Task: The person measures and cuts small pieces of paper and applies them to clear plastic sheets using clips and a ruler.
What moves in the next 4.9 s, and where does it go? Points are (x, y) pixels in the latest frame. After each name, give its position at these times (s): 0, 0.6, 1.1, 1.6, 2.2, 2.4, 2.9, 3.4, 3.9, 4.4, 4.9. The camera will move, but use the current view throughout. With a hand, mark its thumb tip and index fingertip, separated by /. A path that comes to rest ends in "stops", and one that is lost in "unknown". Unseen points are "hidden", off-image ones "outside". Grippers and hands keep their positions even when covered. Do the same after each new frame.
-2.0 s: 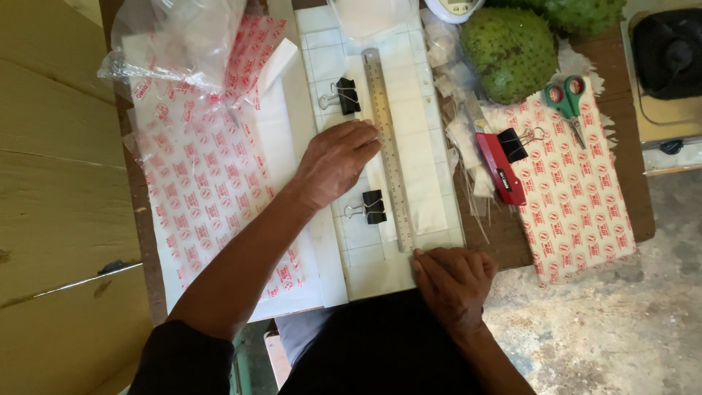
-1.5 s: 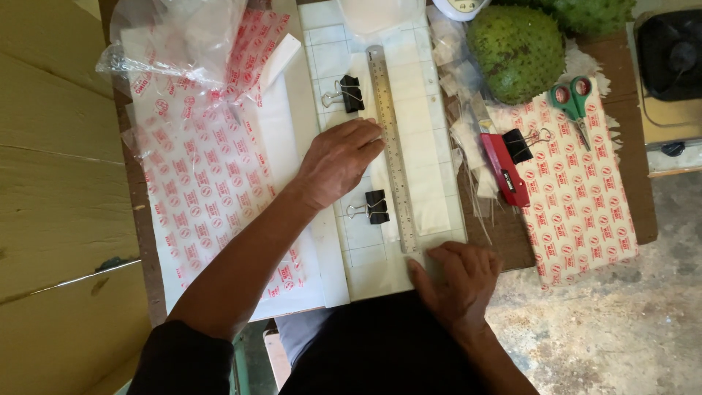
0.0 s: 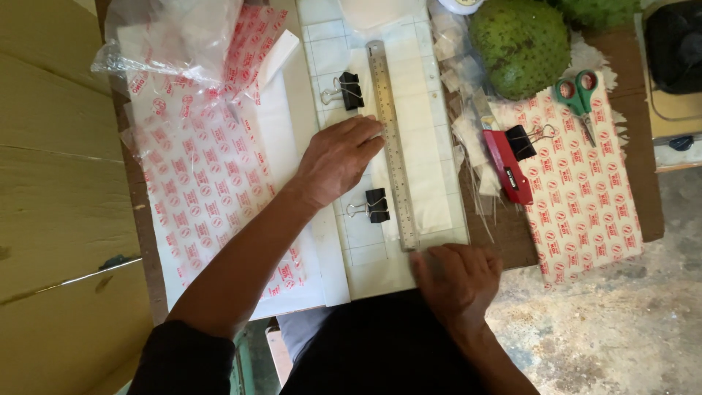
left hand: (371, 137)/(377, 143) (377, 138)/(381, 144) (379, 142)/(384, 143) (379, 142)/(383, 144) (380, 141)/(383, 144) (382, 139)/(384, 143) (380, 142)/(384, 144) (380, 141)/(383, 146) (381, 143)/(384, 144) (378, 142)/(383, 145) (364, 143)/(369, 155)
right hand: (415, 249)/(432, 253) (400, 254)/(420, 241) (404, 250)/(420, 238) (407, 248)/(421, 238) (407, 249)/(422, 238) (407, 250)/(422, 239) (426, 247)/(434, 240) (405, 248)/(422, 239) stops

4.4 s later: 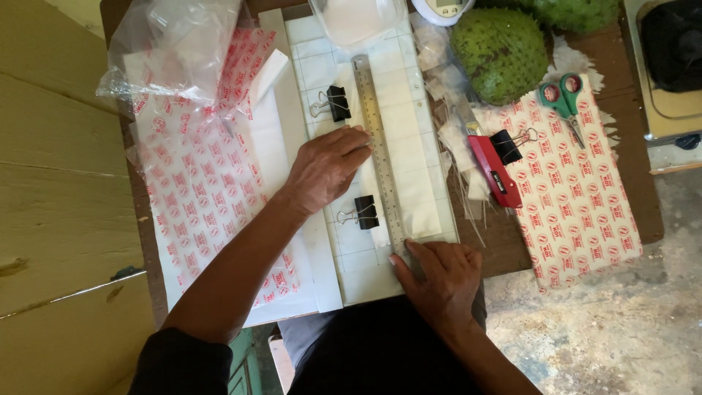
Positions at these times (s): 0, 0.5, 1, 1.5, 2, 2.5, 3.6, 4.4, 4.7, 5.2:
red utility knife: (494, 170) (494, 170) (494, 170) (494, 170) (494, 170) (494, 170) (494, 170) (481, 127) (420, 110) (390, 91)
left hand: (363, 150)/(368, 153) (351, 151)/(356, 163) (368, 148)/(360, 160) (365, 148)/(360, 158) (371, 151)/(365, 158) (393, 188)/(368, 113) (387, 199)/(360, 161) (387, 197)/(367, 122) (389, 194)/(369, 129) (389, 194)/(370, 114)
right hand: (393, 251)/(407, 244) (393, 253)/(408, 245) (433, 219)/(422, 215) (397, 211)/(393, 192) (393, 214)/(394, 197) (395, 218)/(393, 196) (395, 212)/(380, 185) (479, 147)/(496, 129) (429, 149)/(423, 109) (400, 120)/(393, 89)

